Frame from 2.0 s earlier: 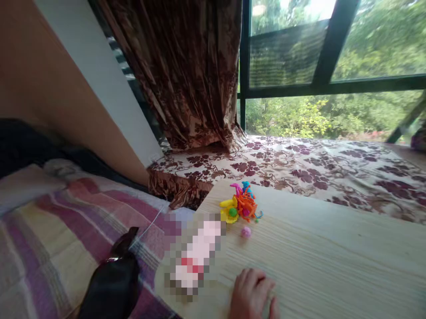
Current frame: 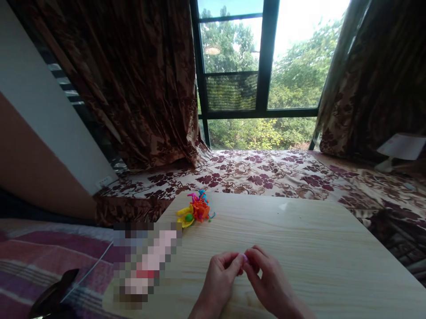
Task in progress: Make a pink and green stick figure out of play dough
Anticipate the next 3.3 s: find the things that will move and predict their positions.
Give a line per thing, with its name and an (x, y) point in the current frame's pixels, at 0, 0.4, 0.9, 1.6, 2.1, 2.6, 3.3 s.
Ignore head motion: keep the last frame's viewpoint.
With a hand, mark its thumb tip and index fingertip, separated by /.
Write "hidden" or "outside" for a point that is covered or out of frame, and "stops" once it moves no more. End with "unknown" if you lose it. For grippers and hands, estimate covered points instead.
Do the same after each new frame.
lump of light pink play dough: (245, 259) (245, 264) (254, 258) (255, 262) (250, 264) (244, 256) (237, 254)
left hand: (244, 254)/(251, 258) (243, 262)/(250, 269) (246, 256)/(252, 265) (247, 260)/(258, 267) (240, 256)/(253, 271) (239, 260)/(246, 267) (234, 250)/(239, 261)
right hand: (245, 262)/(245, 271) (247, 274)/(241, 258) (251, 260)/(243, 255) (251, 267)/(247, 270) (246, 266)/(240, 264) (240, 255)/(239, 261) (236, 246)/(234, 249)

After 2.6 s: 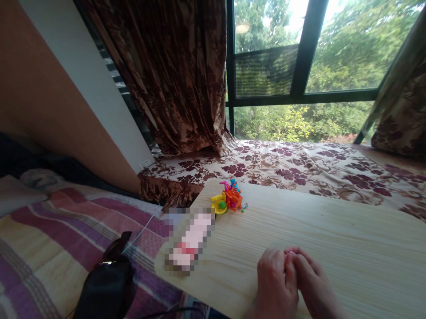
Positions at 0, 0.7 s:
lump of light pink play dough: (290, 254) (278, 248)
left hand: (289, 258)/(295, 267) (281, 246)/(286, 259)
right hand: (289, 253)/(286, 259) (282, 243)/(277, 244)

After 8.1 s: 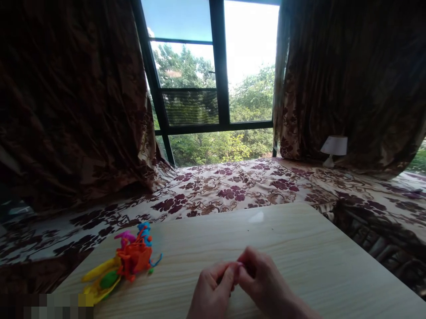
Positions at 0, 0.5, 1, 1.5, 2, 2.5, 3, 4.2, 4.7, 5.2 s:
lump of light pink play dough: (238, 267) (234, 275) (236, 276) (238, 281) (244, 276) (237, 273) (236, 271) (233, 263) (237, 270) (234, 269)
left hand: (237, 262)/(242, 284) (231, 259)/(239, 284) (234, 267)/(235, 285) (240, 268)/(236, 301) (246, 280)/(244, 286) (235, 261)/(238, 292) (238, 269)/(240, 281) (236, 265)/(236, 266) (238, 274)/(241, 278) (237, 266)/(241, 275)
right hand: (240, 268)/(240, 274) (240, 283)/(235, 277) (235, 263)/(241, 278) (238, 276)/(245, 288) (243, 254)/(247, 287) (241, 271)/(242, 292) (242, 278)/(240, 287) (240, 266)/(238, 272) (239, 274)/(243, 290) (241, 268)/(242, 289)

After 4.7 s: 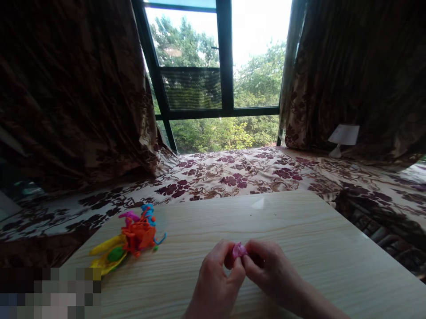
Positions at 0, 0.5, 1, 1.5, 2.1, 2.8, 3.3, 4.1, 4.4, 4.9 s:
lump of light pink play dough: (240, 251) (238, 250) (242, 260) (242, 248) (236, 249) (238, 248) (242, 260) (243, 252) (239, 243) (242, 252)
left hand: (241, 254)/(244, 259) (241, 247)/(245, 256) (239, 252)/(241, 266) (237, 247)/(242, 233) (238, 259)/(245, 245) (242, 255)/(250, 245) (239, 259)/(243, 275) (245, 257)/(248, 266) (241, 247)/(247, 242) (240, 246)/(253, 247)
right hand: (243, 255)/(245, 270) (245, 249)/(245, 269) (243, 260)/(241, 278) (244, 247)/(241, 261) (242, 254)/(233, 259) (246, 258)/(242, 249) (243, 253)/(243, 258) (246, 249)/(248, 258) (246, 244)/(240, 244) (247, 262)/(237, 247)

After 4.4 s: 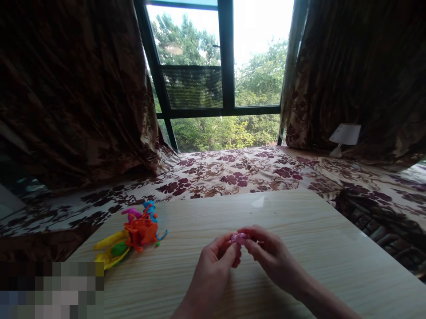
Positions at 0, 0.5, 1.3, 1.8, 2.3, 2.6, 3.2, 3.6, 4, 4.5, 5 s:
lump of light pink play dough: (239, 238) (241, 248) (241, 253) (240, 252) (241, 252) (240, 252) (245, 257) (238, 249) (240, 246) (239, 251) (237, 250)
left hand: (240, 242)/(246, 238) (240, 241)/(252, 243) (243, 249)/(252, 260) (242, 245)/(252, 257) (238, 248)/(248, 259) (243, 246)/(253, 254) (245, 247)/(253, 268) (242, 246)/(251, 253) (245, 247)/(253, 252) (240, 249)/(245, 267) (235, 244)/(241, 265)
right hand: (246, 240)/(240, 240) (246, 257)/(237, 243) (246, 255)/(242, 259) (245, 263)/(237, 251) (246, 262)/(237, 251) (245, 263)/(236, 248) (251, 258)/(252, 260) (244, 262)/(240, 254) (249, 256)/(244, 257) (248, 260)/(242, 258) (244, 255)/(237, 250)

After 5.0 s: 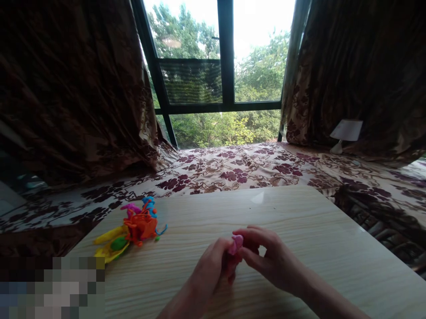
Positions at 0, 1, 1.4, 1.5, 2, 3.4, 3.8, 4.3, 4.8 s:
lump of light pink play dough: (236, 245) (236, 244) (238, 255) (239, 251) (238, 244) (241, 239) (239, 239) (233, 238) (223, 246)
left hand: (233, 239)/(239, 259) (240, 246)/(251, 250) (236, 252)/(252, 255) (237, 249)/(251, 255) (237, 244)/(241, 260) (242, 243)/(245, 247) (240, 242)/(249, 251) (234, 235)/(248, 241) (230, 239)/(232, 237)
right hand: (242, 249)/(236, 245) (245, 258)/(242, 249) (246, 264)/(238, 260) (245, 257)/(239, 256) (243, 253)/(239, 247) (244, 241)/(245, 249) (243, 245)/(241, 240) (242, 245)/(235, 238) (247, 240)/(238, 231)

